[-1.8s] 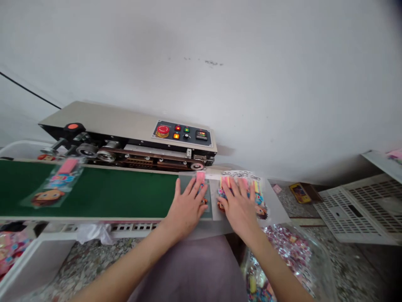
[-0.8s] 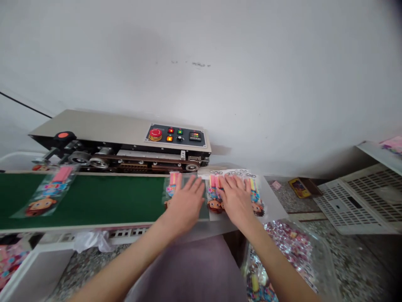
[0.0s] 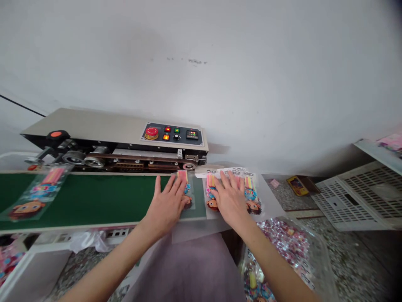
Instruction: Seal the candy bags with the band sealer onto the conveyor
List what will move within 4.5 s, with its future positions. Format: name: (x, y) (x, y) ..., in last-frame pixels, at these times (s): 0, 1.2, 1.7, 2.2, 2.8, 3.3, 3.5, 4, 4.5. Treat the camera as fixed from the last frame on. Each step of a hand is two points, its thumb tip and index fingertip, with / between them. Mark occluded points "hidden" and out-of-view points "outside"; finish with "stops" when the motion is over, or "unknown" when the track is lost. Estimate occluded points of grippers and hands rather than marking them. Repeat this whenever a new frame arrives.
candy bag with doll print: (185, 190) outside hidden hidden hidden hidden hidden hidden hidden
candy bag with doll print: (212, 193) (208, 190) (207, 191) (173, 191) (83, 192) (83, 192) hidden hidden hidden
candy bag with doll print: hidden hidden hidden (213, 193) (196, 192) (131, 192) (131, 192) (131, 192) hidden
candy bag with doll print: hidden hidden hidden hidden (215, 194) (210, 194) (196, 192) (129, 192) (129, 192)
candy bag with doll print: hidden hidden hidden hidden hidden (221, 191) (221, 191) (214, 193) (203, 191)
left hand: (189, 195)/(189, 181) (216, 208)/(214, 189) (215, 207)/(213, 188) (186, 199)/(184, 185) (201, 200)/(202, 184) (219, 204)/(219, 188) (201, 201)/(203, 186) (215, 199)/(215, 187) (210, 205)/(209, 187)
right hand: (215, 188)/(213, 178) (215, 175)/(205, 173) (217, 176)/(209, 172) (213, 191)/(216, 178) (217, 191)/(217, 178) (229, 193)/(229, 179) (216, 194)/(218, 179) (227, 185)/(222, 177) (232, 183)/(229, 175)

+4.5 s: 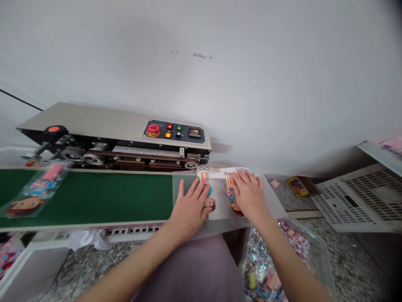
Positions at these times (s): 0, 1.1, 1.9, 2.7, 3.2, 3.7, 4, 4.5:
candy bag with doll print: (207, 192) (43, 189) hidden hidden hidden hidden hidden hidden
candy bag with doll print: (233, 195) (214, 193) (172, 190) (36, 190) hidden hidden hidden hidden
candy bag with doll print: hidden hidden hidden (205, 192) (175, 189) (99, 191) (99, 191) hidden
candy bag with doll print: hidden hidden hidden (215, 195) (215, 195) (210, 195) (206, 194) (199, 193)
left hand: (212, 205)/(211, 187) (221, 206)/(221, 190) (187, 195)/(186, 181) (213, 198)/(213, 182) (196, 196)/(195, 183) (215, 208)/(217, 190) (214, 208)/(217, 190) (209, 208)/(209, 189)
right hand: (234, 183)/(231, 175) (220, 177)/(209, 175) (206, 188)/(209, 174) (219, 190)/(218, 178) (214, 185)/(212, 175) (217, 175)/(206, 172) (225, 178)/(214, 168) (217, 184)/(213, 173)

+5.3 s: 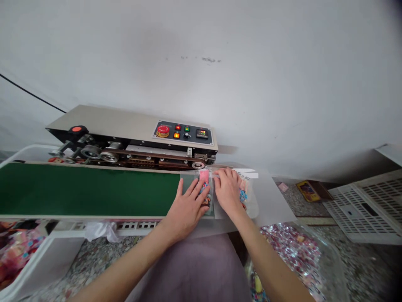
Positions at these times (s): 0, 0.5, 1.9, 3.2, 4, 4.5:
candy bag with doll print: (204, 190) (178, 187) hidden hidden hidden hidden
candy bag with doll print: (219, 190) (203, 190) (47, 182) hidden hidden hidden
candy bag with doll print: hidden hidden (211, 189) (82, 183) hidden hidden
candy bag with doll print: hidden hidden hidden (220, 194) (203, 190) (141, 187)
left hand: (209, 205)/(211, 188) (199, 198)/(200, 184) (217, 204)/(218, 187) (225, 207)/(226, 191) (206, 198)/(207, 185) (227, 207)/(227, 190)
right hand: (217, 177)/(215, 175) (216, 177)/(213, 174) (215, 172)/(207, 171) (223, 176)/(216, 176) (227, 191)/(223, 181) (243, 193)/(237, 185)

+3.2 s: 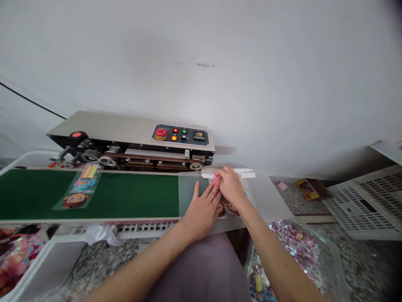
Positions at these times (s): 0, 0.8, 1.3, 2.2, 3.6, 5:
candy bag with doll print: (217, 195) (201, 191) (140, 190) hidden hidden hidden
candy bag with doll print: hidden (219, 194) (216, 194) (202, 192) hidden hidden
left hand: (223, 207)/(223, 191) (204, 199)/(205, 186) (224, 207)/(224, 190) (208, 200)/(208, 184) outside (267, 271)/(273, 264)
right hand: (221, 176)/(213, 177) (224, 191)/(221, 181) (240, 193)/(234, 185) (228, 193)/(227, 182) (275, 261)/(265, 248) (285, 292)/(281, 277)

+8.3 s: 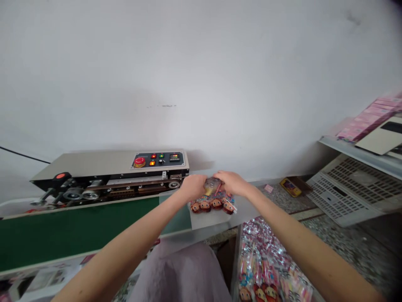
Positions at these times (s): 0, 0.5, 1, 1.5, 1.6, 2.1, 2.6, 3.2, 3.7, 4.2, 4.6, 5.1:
stack of candy bags: (213, 197) (221, 198) (216, 197) (204, 198) (202, 198) stops
candy bag with doll print: hidden hidden hidden (191, 205) (189, 205) (182, 204) (149, 211) (61, 226) (61, 226) hidden hidden hidden
candy bag with doll print: hidden hidden hidden hidden hidden hidden (189, 204) (184, 206) (182, 207) (142, 213) stops
candy bag with doll print: hidden hidden hidden hidden hidden hidden hidden hidden (194, 204) (184, 205) (161, 208) (93, 222)
left hand: (203, 190)/(206, 186) (212, 193)/(213, 187) (204, 206)/(205, 193) (198, 211)/(199, 197) (196, 211)/(198, 197) (188, 212)/(190, 198) (163, 212)/(170, 202) (187, 215)/(188, 201) (184, 214)/(189, 199) (185, 211)/(190, 197) (174, 211)/(173, 200) (189, 214)/(191, 201)
right hand: (221, 188)/(215, 185) (229, 196)/(222, 185) (224, 184)/(220, 179) (222, 187)/(221, 179) (222, 191)/(223, 182) (211, 193)/(215, 181) (185, 201)/(192, 186) (193, 206)/(193, 194) (201, 201)/(198, 193) (197, 200)/(194, 192) (179, 207)/(186, 193) (194, 201)/(196, 198)

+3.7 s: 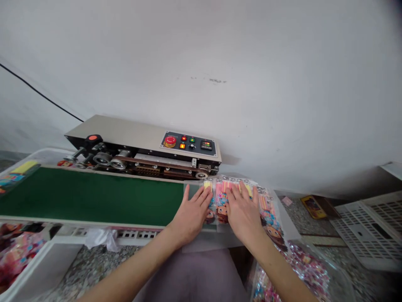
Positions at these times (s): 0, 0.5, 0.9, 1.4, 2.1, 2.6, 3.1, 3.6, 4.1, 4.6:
candy bag with doll print: (209, 201) (166, 196) (166, 196) (166, 196) hidden hidden hidden hidden hidden hidden
candy bag with doll print: (221, 202) (212, 201) (185, 196) (118, 193) (118, 193) hidden hidden hidden hidden hidden
candy bag with doll print: hidden hidden (216, 200) (217, 203) (216, 203) (212, 203) (212, 203) (193, 197) (130, 193) (130, 193)
candy bag with doll print: hidden hidden hidden hidden hidden (226, 204) (223, 204) (211, 200) (208, 202) (157, 195)
left hand: (209, 209)/(215, 195) (211, 207)/(217, 193) (199, 203)/(197, 190) (215, 211)/(217, 197) (220, 213)/(222, 196) (218, 214)/(221, 195) (212, 210)/(217, 194) (197, 204)/(201, 190) (213, 208)/(217, 193) (220, 212)/(223, 195)
right hand: (230, 201)/(226, 191) (226, 199)/(222, 188) (206, 201)/(213, 187) (223, 199)/(224, 196) (220, 191)/(214, 189) (230, 189)/(225, 183) (230, 203)/(225, 192) (217, 201)/(211, 190) (225, 205)/(221, 193) (233, 203)/(230, 191)

